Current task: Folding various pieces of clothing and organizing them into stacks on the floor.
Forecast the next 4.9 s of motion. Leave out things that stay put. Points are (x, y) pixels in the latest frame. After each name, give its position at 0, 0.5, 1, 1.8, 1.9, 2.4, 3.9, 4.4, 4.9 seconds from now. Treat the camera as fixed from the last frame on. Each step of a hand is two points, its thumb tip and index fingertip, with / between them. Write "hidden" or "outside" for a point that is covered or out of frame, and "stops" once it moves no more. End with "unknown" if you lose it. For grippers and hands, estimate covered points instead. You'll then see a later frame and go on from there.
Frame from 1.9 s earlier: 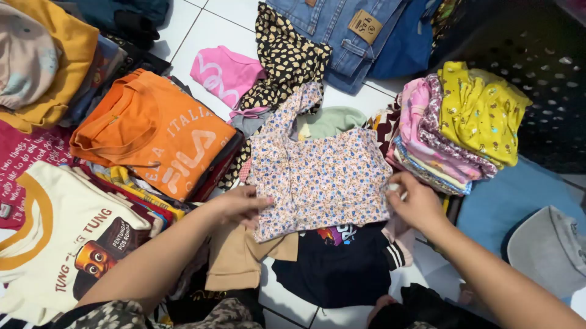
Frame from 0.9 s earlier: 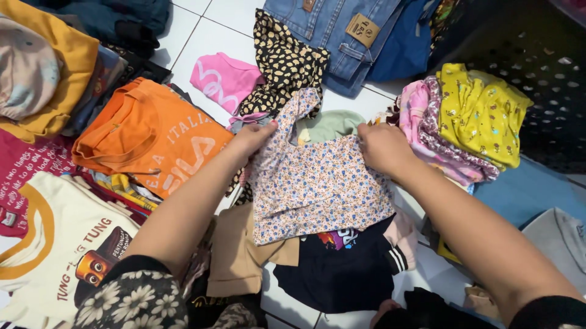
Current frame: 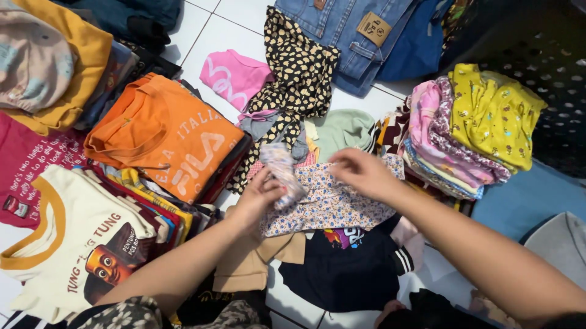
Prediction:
white floral top: (330, 199) (334, 193) (326, 195) (374, 186) (371, 187) (365, 187) (412, 219) outside (518, 97)
left hand: (283, 191)/(281, 165) (276, 202)/(284, 194) (254, 175)/(256, 175) (351, 160)/(355, 147) (354, 168)/(351, 153) (369, 173)/(350, 165) (397, 200)/(403, 187) (482, 152)/(512, 127) (471, 149)/(453, 128)
right hand: (331, 173)/(331, 165) (324, 216)/(311, 206) (348, 194)/(346, 182) (396, 206)/(391, 193) (401, 210)/(392, 206) (403, 211)/(428, 190) (462, 198)/(423, 195) outside (512, 142)/(502, 101)

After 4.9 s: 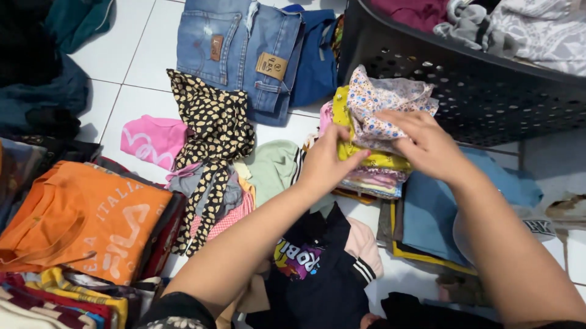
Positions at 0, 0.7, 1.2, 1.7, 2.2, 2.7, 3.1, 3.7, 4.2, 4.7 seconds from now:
white floral top: (389, 108) (391, 109) (401, 116) stops
pink shirt with white print: (153, 140) (153, 140) (153, 140) (167, 137) (159, 141) (171, 117) (208, 161) (207, 185) (207, 185) (222, 176)
gray garment with pink trim: (201, 187) (201, 187) (201, 187) (201, 187) (204, 194) (265, 160) (272, 212) (271, 218) (295, 235) (289, 256)
left hand: (370, 160)/(352, 144) (362, 159)/(357, 141) (279, 142)/(266, 118) (172, 153)/(168, 158) (146, 140)/(141, 135) (165, 135)/(161, 113) (197, 180)/(195, 154) (248, 266)/(257, 252) (279, 265)/(291, 242) (205, 194)/(209, 195)
right hand: (399, 146)/(378, 114) (400, 158)/(378, 113) (369, 138)/(365, 114) (377, 161)/(362, 151) (241, 202)/(248, 208) (297, 146)/(297, 130) (250, 273)/(239, 224) (297, 271)/(271, 266) (310, 215)/(309, 196) (315, 303)/(292, 288)

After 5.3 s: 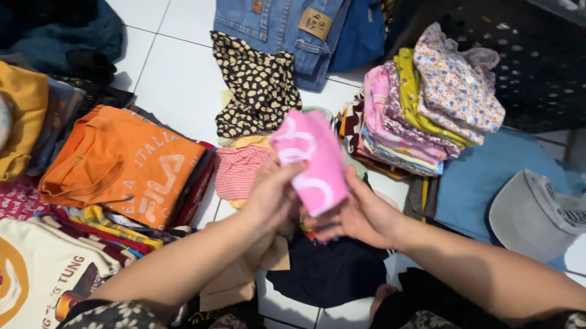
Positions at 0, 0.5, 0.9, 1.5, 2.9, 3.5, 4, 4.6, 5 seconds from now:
pink shirt with white print: (311, 160) (344, 192) (347, 190) outside (433, 33) stops
gray garment with pink trim: hidden hidden hidden outside (409, 93) (409, 93) (409, 93) (409, 93) hidden
pink gingham bloomers: (240, 172) (240, 172) (240, 172) (240, 172) (250, 174) (263, 173) (329, 160) (348, 167) outside
yellow gingham bloomers: (252, 143) (252, 143) (252, 143) (252, 143) (270, 170) (261, 210) (305, 199) (326, 202) outside
left hand: (299, 163)/(299, 147) (311, 215)/(308, 210) (313, 213)/(309, 216) (442, 133)/(453, 105) (239, 180)/(216, 160) (259, 176)/(259, 162) (291, 183)/(288, 156) (289, 197)/(300, 153) (285, 208)/(300, 191)
right hand: (341, 176)/(310, 198) (360, 211)/(359, 190) (336, 236)/(346, 190) outside (437, 151)/(430, 105) (325, 207)/(314, 174) (341, 198)/(317, 180) (342, 220)/(317, 191) (585, 113)/outside

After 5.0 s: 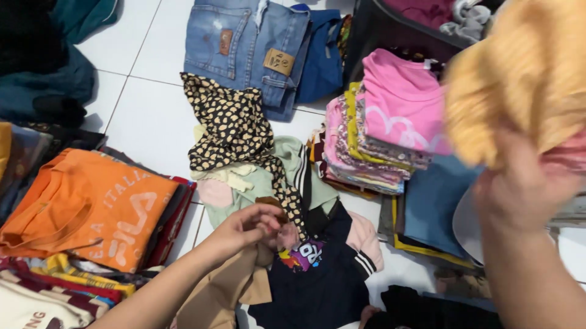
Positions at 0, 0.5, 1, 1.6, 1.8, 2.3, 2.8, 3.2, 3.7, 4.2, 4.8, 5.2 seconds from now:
pink gingham bloomers: (566, 154) (409, 100) (577, 104) (411, 103) (408, 100) (420, 107) stops
yellow gingham bloomers: (517, 78) (451, 63) (473, 102) (378, 110) (366, 111) stops
tan pants: (231, 288) (231, 288) (231, 288) (231, 288) (231, 288) (231, 288) (231, 288) (241, 266) (286, 212) (299, 194) (308, 179) (308, 244)
left hand: (266, 232)/(278, 215) (259, 231)/(270, 218) (396, 117)/(389, 78) (345, 108)/(342, 96) (257, 107)/(262, 104) (240, 167)/(205, 119) (238, 172)/(232, 164) (239, 244)/(245, 248) (267, 215)/(248, 164) (272, 222)/(270, 191) (286, 212)/(265, 165) (276, 233)/(295, 233)
right hand: (503, 130)/(539, 91) (413, 147)/(418, 90) outside (380, 149)/(385, 110) (384, 140)/(386, 106) (445, 137)/(429, 120) (334, 211)/(327, 205) (306, 237)/(301, 232) (315, 197)/(307, 194) (326, 205)/(326, 182) (330, 191)/(332, 141) (355, 190)/(372, 119)

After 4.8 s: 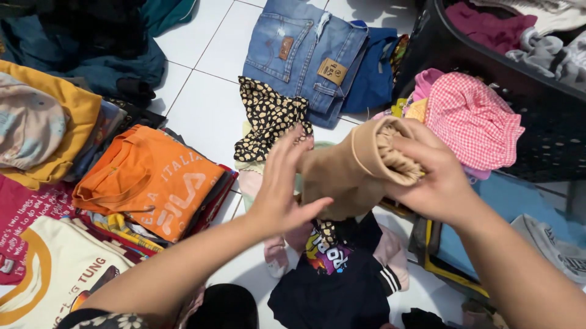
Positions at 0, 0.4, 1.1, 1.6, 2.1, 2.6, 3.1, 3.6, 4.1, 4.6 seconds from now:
tan pants: (357, 169) (343, 235) outside (466, 96) (472, 108) stops
black garment with cream flower print: (270, 119) (270, 119) (270, 119) (279, 123) (281, 122) (310, 218) (325, 198) (350, 205) (317, 207) (316, 205)
left hand: (330, 199)/(318, 152) (312, 221)/(330, 224) (304, 162)/(314, 152) (254, 149)/(249, 139) (275, 134)/(273, 129) (280, 233)/(286, 190) (244, 194)/(247, 181) (236, 231)/(247, 212) (275, 275)/(297, 266) (276, 263)/(286, 256)
right hand: (375, 185)/(384, 139) (399, 187)/(427, 122) (519, 129)/outside (430, 152)/(451, 113) (394, 186)/(382, 181) (321, 262)/(331, 233) (401, 189)/(411, 168) (494, 230)/(458, 222) (354, 196)/(342, 183) (352, 255)/(347, 240)

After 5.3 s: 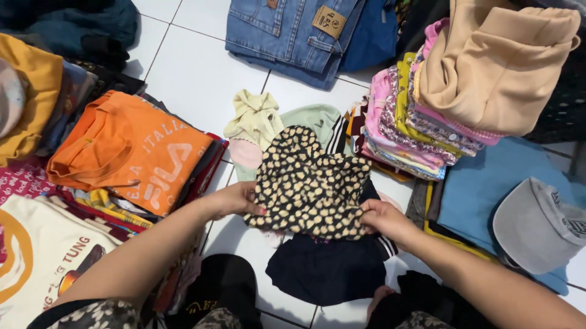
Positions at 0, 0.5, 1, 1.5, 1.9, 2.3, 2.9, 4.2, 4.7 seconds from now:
black garment with cream flower print: (309, 187) (307, 190) (303, 198) (362, 207) (358, 213) (358, 201) (533, 60) (522, 50) (500, 76)
left hand: (268, 207)/(274, 192) (283, 147)/(277, 139) (279, 191)/(264, 183) (312, 199)/(332, 188) (349, 208)/(338, 202) (353, 215)/(339, 181) (467, 77)/(455, 76) (465, 52)/(470, 52) (454, 64)/(438, 64)
right hand: (363, 217)/(359, 214) (362, 185)/(361, 170) (340, 212)/(321, 186) (398, 187)/(368, 184) (373, 210)/(358, 207) (392, 201)/(359, 205) outside (501, 117)/(516, 65) (473, 130)/(462, 90)

